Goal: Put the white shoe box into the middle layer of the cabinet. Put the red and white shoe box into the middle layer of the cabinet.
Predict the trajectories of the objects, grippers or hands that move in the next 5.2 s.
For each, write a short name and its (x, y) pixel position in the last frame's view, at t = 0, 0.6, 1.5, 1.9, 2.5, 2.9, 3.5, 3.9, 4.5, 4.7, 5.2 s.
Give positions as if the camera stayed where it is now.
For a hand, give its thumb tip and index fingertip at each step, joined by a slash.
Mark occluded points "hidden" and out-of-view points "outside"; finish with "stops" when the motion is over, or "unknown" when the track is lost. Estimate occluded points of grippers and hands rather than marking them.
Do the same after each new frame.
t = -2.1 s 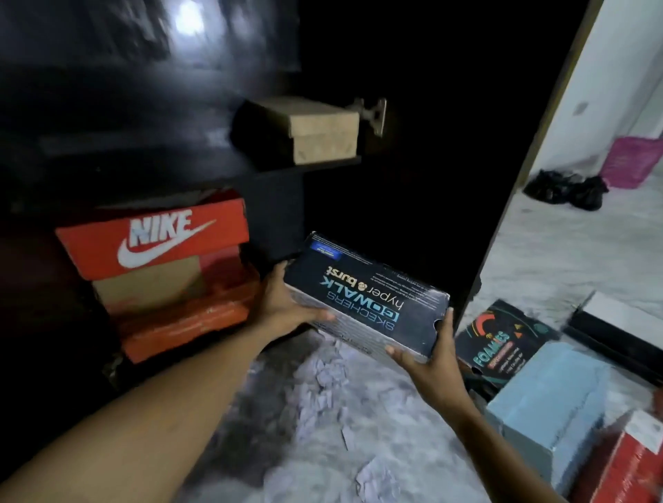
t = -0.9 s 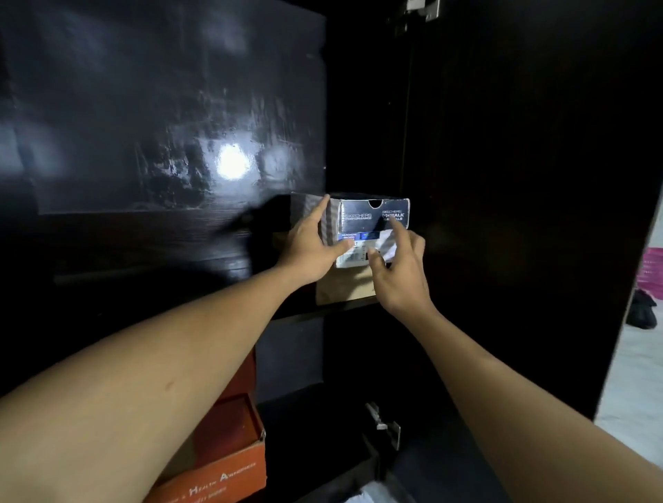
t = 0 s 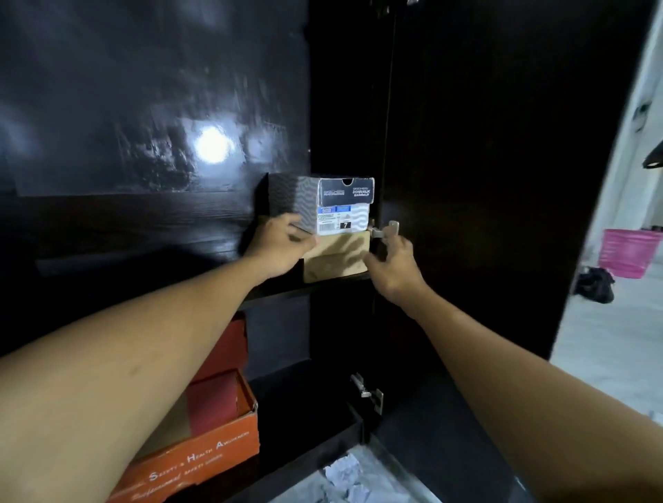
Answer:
left hand: (317, 239)/(301, 220) (580, 454)/(490, 378) outside outside outside outside outside outside outside outside outside
right hand: (363, 254)/(385, 229) outside outside outside outside outside outside unknown

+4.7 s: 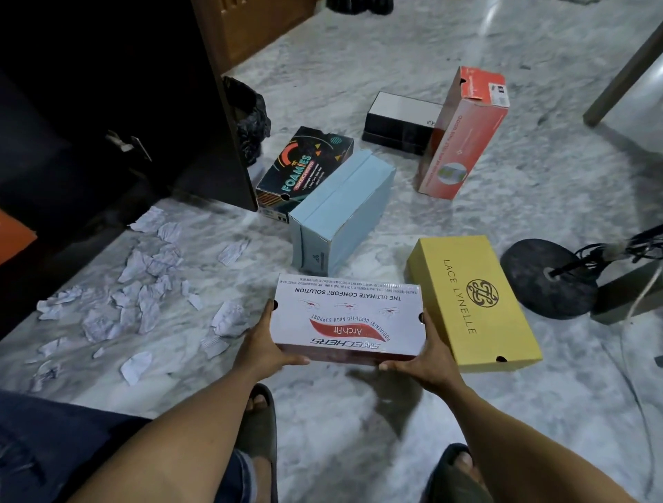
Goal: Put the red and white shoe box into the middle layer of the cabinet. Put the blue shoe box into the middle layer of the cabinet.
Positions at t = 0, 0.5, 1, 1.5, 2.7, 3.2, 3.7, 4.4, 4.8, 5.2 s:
red and white Skechers shoe box: (348, 319) (283, 306) (24, 40) outside outside outside outside stops
left hand: (312, 363)/(275, 295) (241, 358)/(199, 290) outside unknown
right hand: (381, 369)/(421, 309) (323, 360)/(358, 296) (70, 130)/outside outside outside outside outside (405, 106)/(431, 47) (575, 179)/(609, 112) (574, 200)/(599, 138)

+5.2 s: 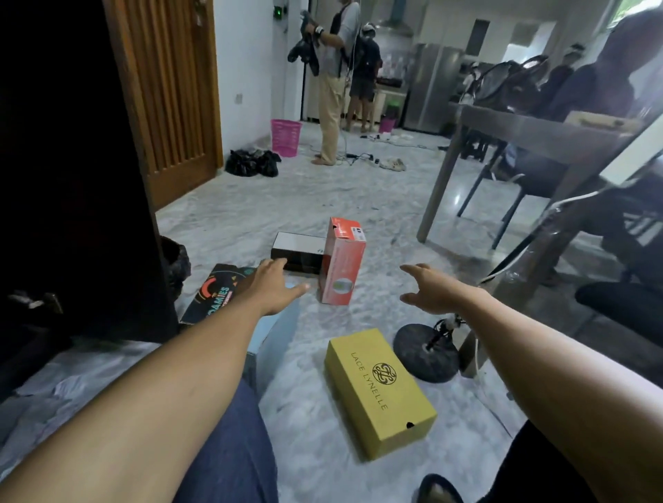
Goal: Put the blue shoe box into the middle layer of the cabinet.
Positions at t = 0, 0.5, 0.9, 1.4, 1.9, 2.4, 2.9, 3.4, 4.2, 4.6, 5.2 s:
light blue Veranevada shoe box: (271, 342) (271, 342) (271, 318) (264, 321) (266, 339) (278, 372) (273, 385) (232, 362) outside outside outside
left hand: (309, 284)/(283, 258) (271, 298)/(247, 297) (258, 323)/(218, 326) (250, 339)/(234, 343) (233, 364)/(217, 355) (252, 405)/(233, 399) (253, 441)/(218, 393) (215, 412)/(169, 364) unknown
right hand: (400, 296)/(402, 263) (343, 297)/(346, 276) (294, 298)/(301, 285) (275, 310)/(290, 276) (285, 341)/(302, 293) (303, 379)/(329, 353) (306, 420)/(320, 363) (268, 391)/(283, 338) outside outside outside

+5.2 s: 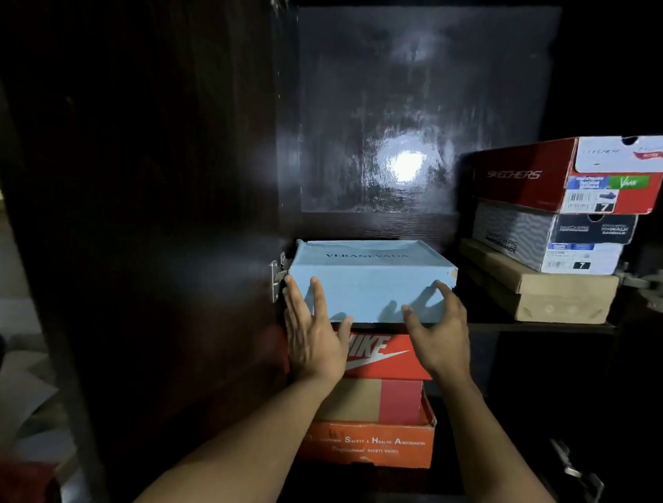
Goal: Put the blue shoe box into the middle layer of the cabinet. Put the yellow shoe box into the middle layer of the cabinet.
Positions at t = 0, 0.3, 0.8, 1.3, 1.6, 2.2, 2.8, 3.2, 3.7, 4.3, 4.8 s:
light blue Veranevada shoe box: (371, 280) (367, 273) (359, 268) (374, 273) stops
left hand: (348, 315)/(312, 278) (346, 308)/(315, 271) (346, 294)/(314, 274) (359, 354)/(325, 314) outside/(448, 458) unknown
right hand: (407, 306)/(439, 280) (395, 304)/(425, 274) (383, 295)/(411, 270) (398, 333)/(431, 296) (593, 478)/(642, 413) unknown

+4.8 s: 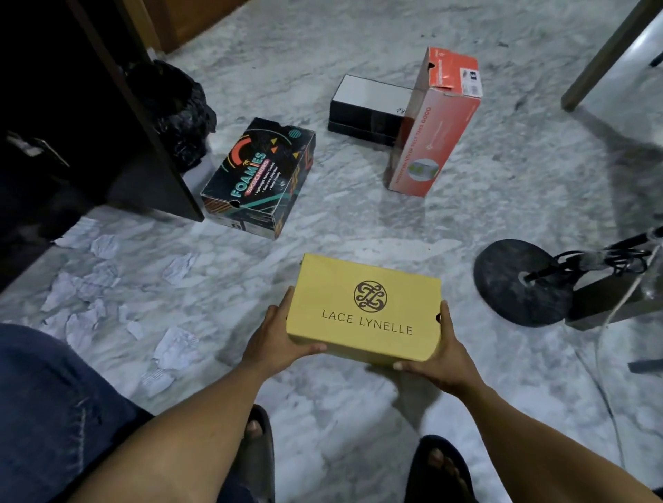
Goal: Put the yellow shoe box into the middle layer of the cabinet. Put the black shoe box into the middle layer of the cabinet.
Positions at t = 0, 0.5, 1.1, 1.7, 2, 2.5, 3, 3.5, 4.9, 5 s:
yellow Lace Lynelle shoe box: (365, 309) (342, 302) hidden hidden hidden hidden hidden hidden hidden hidden
left hand: (328, 347)/(290, 285) (308, 345)/(262, 274) unknown
right hand: (395, 369)/(441, 296) (380, 354)/(423, 276) outside unknown

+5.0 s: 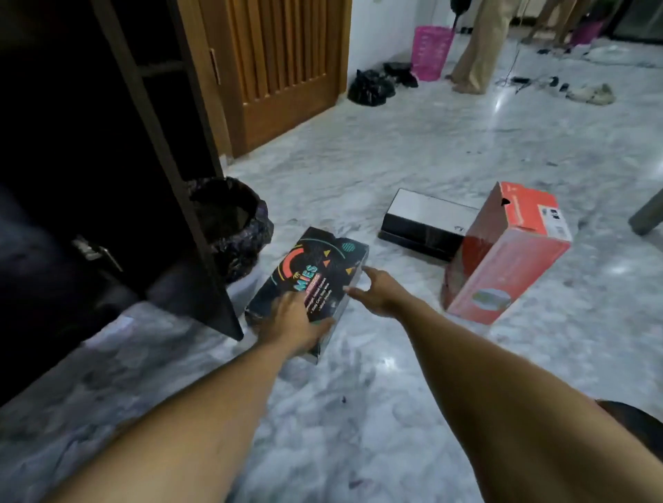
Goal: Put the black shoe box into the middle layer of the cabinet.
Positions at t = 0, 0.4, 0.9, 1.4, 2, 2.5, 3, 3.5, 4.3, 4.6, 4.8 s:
black Foamies shoe box: (309, 285) (309, 283) (347, 331) (362, 349) (359, 342) (365, 316) outside hidden hidden hidden hidden
left hand: (334, 317)/(307, 297) (329, 329)/(304, 302) (308, 376)/(311, 333) (318, 403)/(312, 344) (321, 389)/(285, 317) (296, 375)/(247, 258) unknown
right hand: (347, 288)/(360, 268) (332, 283)/(341, 261) (375, 348)/(379, 335) (393, 391)/(404, 367) (391, 388)/(422, 330) (427, 387)/(483, 287) outside/(137, 367) unknown

